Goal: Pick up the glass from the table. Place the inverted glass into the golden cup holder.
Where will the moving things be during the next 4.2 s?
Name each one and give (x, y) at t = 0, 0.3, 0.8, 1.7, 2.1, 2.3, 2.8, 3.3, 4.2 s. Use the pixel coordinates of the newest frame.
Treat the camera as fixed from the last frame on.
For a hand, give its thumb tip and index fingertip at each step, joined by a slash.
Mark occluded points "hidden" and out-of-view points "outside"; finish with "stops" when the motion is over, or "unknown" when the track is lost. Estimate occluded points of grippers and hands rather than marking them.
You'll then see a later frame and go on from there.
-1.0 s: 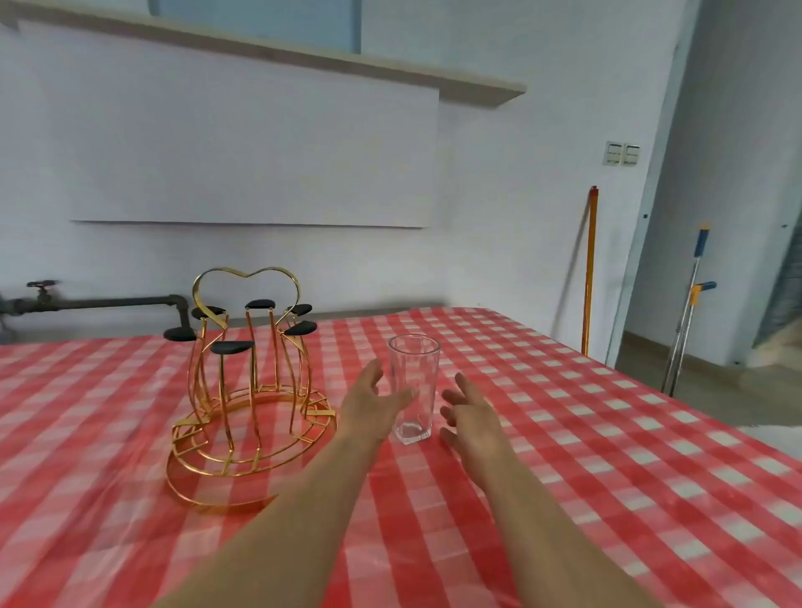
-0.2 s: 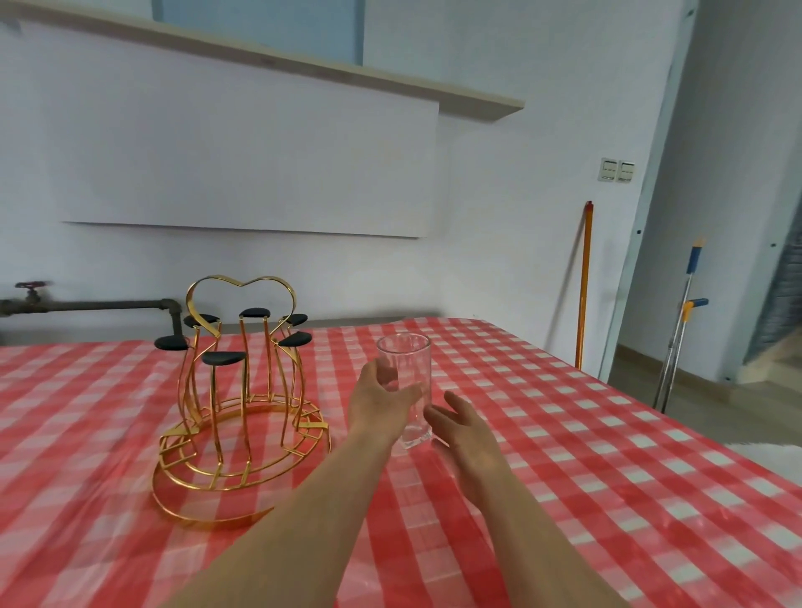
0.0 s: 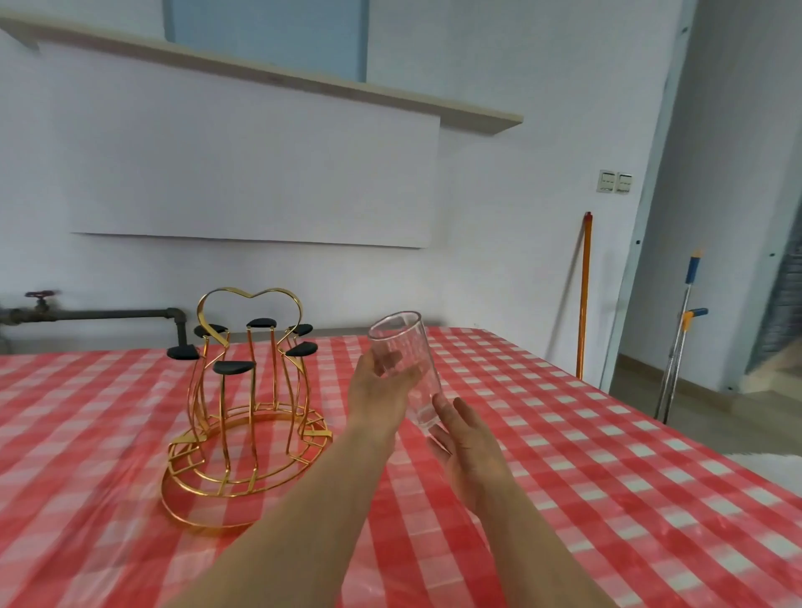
clear drinking glass: (410, 370) (410, 344) (400, 344) (221, 259) (212, 291) (219, 311) (227, 354) (227, 385) (233, 415)
left hand: (427, 362)/(409, 345) (424, 335)/(404, 325) (415, 338)/(390, 324) (222, 270)/(219, 206) (205, 304)/(202, 250) (211, 319)/(210, 268) (221, 355)/(217, 309) (216, 387)/(208, 338) (224, 412)/(208, 365)
right hand: (431, 400)/(447, 398) (432, 373)/(401, 372) (437, 372)/(407, 354) (251, 244)/(252, 218) (217, 274)/(220, 236) (220, 291)/(225, 251) (226, 338)/(229, 300) (221, 370)/(240, 319) (231, 407)/(241, 349)

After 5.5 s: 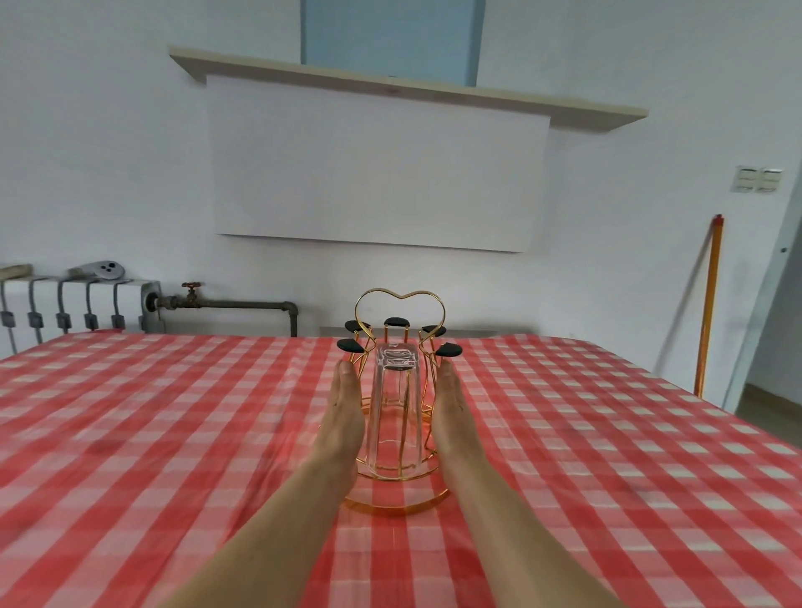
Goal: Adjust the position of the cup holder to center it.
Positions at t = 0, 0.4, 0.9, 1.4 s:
clear drinking glass: (397, 411) (405, 390) (409, 411) (409, 411)
golden wire cup holder: (397, 407) (406, 387) (409, 408) (409, 408)
left hand: (347, 356)/(349, 356) (353, 327)/(359, 328) (359, 349)/(366, 350) (364, 346)/(371, 355)
right hand: (444, 361)/(440, 354) (454, 340)/(452, 333) (460, 357)/(453, 353) (459, 364)/(457, 354)

